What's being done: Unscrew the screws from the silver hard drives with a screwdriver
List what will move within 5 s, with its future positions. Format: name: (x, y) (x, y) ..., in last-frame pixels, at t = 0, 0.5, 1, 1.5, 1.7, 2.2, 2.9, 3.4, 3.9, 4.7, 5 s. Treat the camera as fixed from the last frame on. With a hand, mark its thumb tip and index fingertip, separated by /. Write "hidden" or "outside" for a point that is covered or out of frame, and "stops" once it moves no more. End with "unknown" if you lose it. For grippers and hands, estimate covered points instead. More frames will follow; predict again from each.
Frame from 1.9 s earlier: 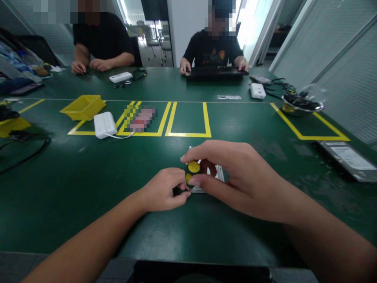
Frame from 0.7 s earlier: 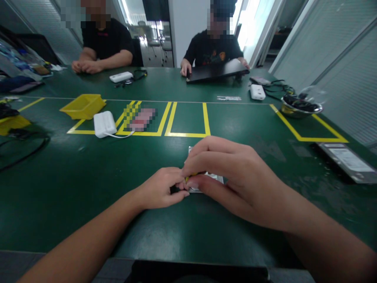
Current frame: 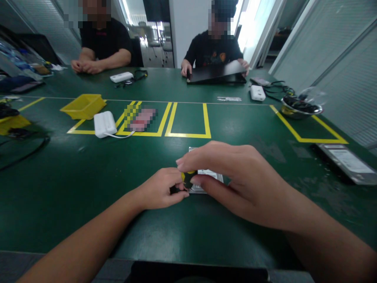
black and yellow screwdriver: (188, 177) (190, 181) (189, 168) (190, 181) (188, 178) (189, 174) (190, 179) (196, 172) (192, 172) (190, 171) (188, 176)
right hand: (203, 178)/(183, 171) (201, 175)/(186, 180) (199, 177)/(189, 183) (201, 181)/(183, 183) (200, 177)/(187, 177) (204, 177)/(187, 180) (208, 177)/(179, 171) (190, 182)/(196, 175) (198, 176)/(183, 168) (187, 181)/(187, 176) (197, 174)/(180, 171)

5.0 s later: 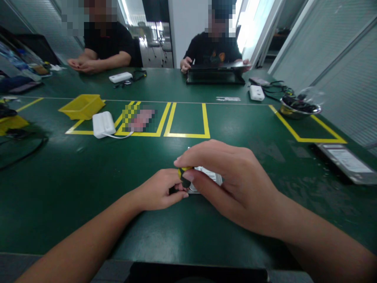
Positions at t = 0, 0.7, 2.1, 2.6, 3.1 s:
black and yellow screwdriver: (185, 176) (185, 176) (194, 172) (228, 152) (264, 130)
right hand: (194, 175)/(178, 171) (203, 178)/(184, 183) (176, 182)/(200, 175) unknown

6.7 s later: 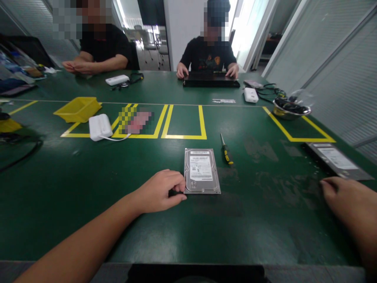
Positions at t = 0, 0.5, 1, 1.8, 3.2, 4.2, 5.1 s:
left hand: (184, 197)/(181, 193) (183, 198)/(181, 194) (183, 199)/(181, 192) (194, 196)/(195, 190) (197, 183)/(201, 184) (228, 190)/(228, 194) (226, 193)/(228, 197)

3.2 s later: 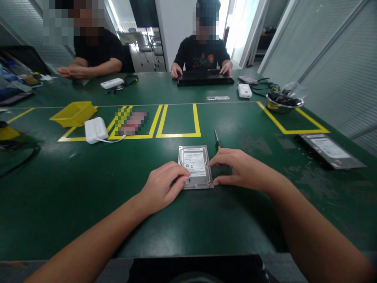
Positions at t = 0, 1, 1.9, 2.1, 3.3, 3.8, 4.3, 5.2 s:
black and yellow screwdriver: (219, 143) (219, 143) (219, 143) (219, 143) (215, 140) (230, 137) (231, 143) (235, 159)
left hand: (185, 177)/(189, 178) (216, 183)/(217, 186) (215, 185)/(218, 189) (215, 186)/(218, 189) (208, 192)/(212, 189) stops
right hand: (215, 183)/(209, 169) (223, 154)/(227, 158) (224, 151)/(228, 156) (224, 151)/(228, 154) (215, 156)/(215, 145) (222, 140)/(224, 133) unknown

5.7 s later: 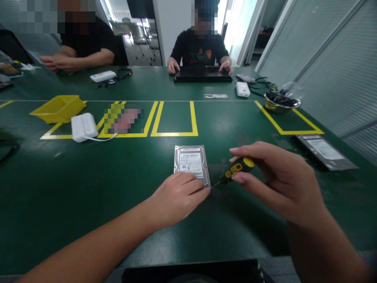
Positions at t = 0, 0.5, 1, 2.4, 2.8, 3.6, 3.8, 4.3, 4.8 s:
black and yellow screwdriver: (234, 169) (223, 176) (213, 168) (223, 168) (224, 172) (229, 164) (229, 166) (228, 169) (228, 169)
right hand: (234, 177)/(231, 157) (229, 181)/(221, 171) (209, 173)/(226, 176) (226, 173)/(226, 170) (232, 171)/(222, 174) (232, 166)/(228, 171) (236, 168)/(226, 168) (243, 165)/(224, 172) (242, 164)/(223, 172)

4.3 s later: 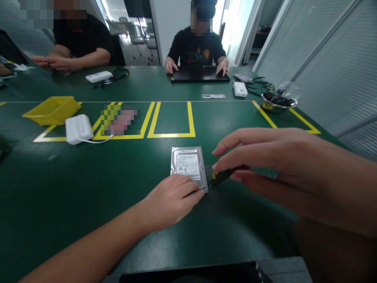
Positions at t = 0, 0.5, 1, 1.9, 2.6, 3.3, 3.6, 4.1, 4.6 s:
right hand: (237, 170)/(217, 178) (235, 170)/(216, 178) (228, 171)/(215, 166) (239, 174)/(221, 182) (239, 168)/(222, 180) (235, 175)/(222, 181) (236, 169)/(222, 174) (238, 173)/(222, 183) (240, 177)/(224, 182)

